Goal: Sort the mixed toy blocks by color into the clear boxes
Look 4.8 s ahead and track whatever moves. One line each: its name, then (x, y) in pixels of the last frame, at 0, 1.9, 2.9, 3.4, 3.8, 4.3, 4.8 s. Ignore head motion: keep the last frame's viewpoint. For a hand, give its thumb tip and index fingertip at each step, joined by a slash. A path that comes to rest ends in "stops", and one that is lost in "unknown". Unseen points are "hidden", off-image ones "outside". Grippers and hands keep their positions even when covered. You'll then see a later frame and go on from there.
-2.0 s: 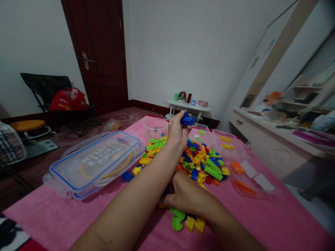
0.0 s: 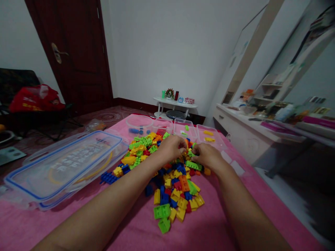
bunch of green blocks: hidden (199, 141) (199, 155) (202, 160) (204, 162) (206, 165) (203, 129)
left hand: (184, 149)/(187, 149) (177, 144)/(183, 141) (182, 143)/(182, 147) (180, 137)/(180, 139) (174, 133)/(177, 134) (173, 134)/(176, 137) (172, 135)/(176, 138)
right hand: (194, 159)/(195, 155) (185, 144)/(186, 138) (190, 160)/(191, 155) (192, 166)/(194, 160) (197, 166)/(197, 168) (199, 173)/(197, 170) (184, 127)/(192, 131)

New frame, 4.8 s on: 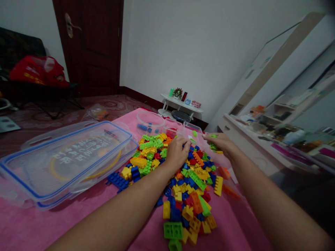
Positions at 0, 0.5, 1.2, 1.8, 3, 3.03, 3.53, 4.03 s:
bunch of green blocks: (214, 139) (194, 135) stops
green block: hidden hidden (203, 160) (188, 132) stops
bunch of yellow blocks: hidden hidden hidden hidden (216, 173) (217, 173) (240, 143) (227, 148)
left hand: (189, 142)/(192, 146) (189, 142)/(191, 146) (189, 143)/(192, 146) (189, 145)/(193, 147) (214, 170)/(207, 167) (214, 169)/(207, 166) (197, 160)/(196, 150) (197, 162)/(194, 155)
right hand: (201, 136)/(208, 140) (204, 130)/(208, 131) (205, 166)/(210, 167) (216, 163)/(215, 162) (210, 181)/(208, 171) (210, 180)/(208, 171) (238, 149)/(242, 148) (227, 134)/(234, 133)

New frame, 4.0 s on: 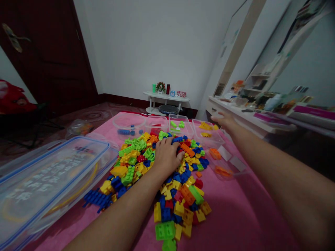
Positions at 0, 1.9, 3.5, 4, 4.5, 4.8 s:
bunch of orange blocks: hidden hidden (160, 139) (167, 137) (182, 139) (217, 126)
left hand: (183, 153)/(180, 146) (145, 80)/(157, 83) (166, 128)/(166, 126) (170, 134)/(171, 131) (184, 137)/(180, 132) (186, 142)/(186, 138)

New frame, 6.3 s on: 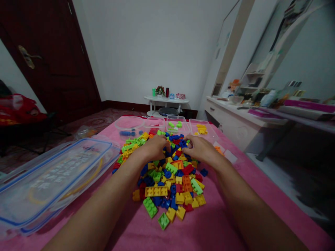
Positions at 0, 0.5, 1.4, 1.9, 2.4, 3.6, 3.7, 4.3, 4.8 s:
bunch of blue blocks: hidden (168, 142) (153, 117) (133, 124) (135, 125) stops
bunch of orange blocks: hidden hidden hidden hidden (187, 145) (202, 127) (212, 127) hidden hidden
orange block: (178, 165) (178, 165) (178, 165) (178, 165) (178, 165) (178, 165) (178, 165) (178, 165) (177, 158)
left hand: (161, 155)/(170, 153) (165, 147)/(170, 150) (155, 112)/(155, 113) (138, 118)/(138, 117) (149, 137)/(157, 139) (185, 145)/(187, 141) (184, 147)/(186, 144) (177, 162)/(179, 161) (175, 161)/(175, 159)
right hand: (185, 149)/(184, 141) (181, 146)/(181, 138) (180, 136)/(182, 129) (183, 134)/(183, 129) (192, 149)/(186, 142) (196, 130)/(197, 130) (205, 131)/(208, 130) (193, 163)/(188, 159) (178, 163)/(179, 160)

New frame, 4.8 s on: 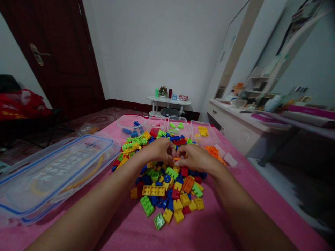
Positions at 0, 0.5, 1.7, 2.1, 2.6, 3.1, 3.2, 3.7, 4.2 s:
orange block: (176, 159) (196, 143) hidden hidden hidden hidden hidden hidden hidden
orange block: (188, 184) (188, 184) (198, 141) hidden hidden hidden hidden hidden hidden
orange block: hidden hidden hidden hidden hidden (177, 146) (186, 142) hidden hidden
left hand: (174, 162)/(174, 160) (184, 166)/(185, 164) (179, 143)/(178, 142) (172, 149)/(174, 143) (164, 152)/(168, 147) (170, 150)/(173, 148) (174, 147)/(177, 142) (169, 150)/(176, 145) (170, 149)/(174, 148)
right hand: (177, 164)/(178, 160) (196, 150)/(201, 145) (196, 146)/(196, 142) (201, 143)/(202, 140) (178, 155)/(175, 141) (176, 150)/(173, 144) (184, 144)/(182, 139) (199, 144)/(198, 138) (177, 160)/(176, 153)

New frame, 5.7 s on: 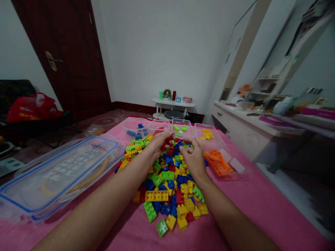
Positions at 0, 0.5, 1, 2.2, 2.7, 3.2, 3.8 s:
red block: hidden (156, 118) (156, 126) stops
bunch of blue blocks: hidden hidden hidden (161, 138) (131, 120) hidden hidden
right hand: (180, 147)/(183, 141) (179, 151)/(179, 147) (183, 149)/(185, 145) (183, 150)/(184, 146) (182, 150)/(183, 146) (180, 150)/(180, 147) (167, 184)/(163, 172)

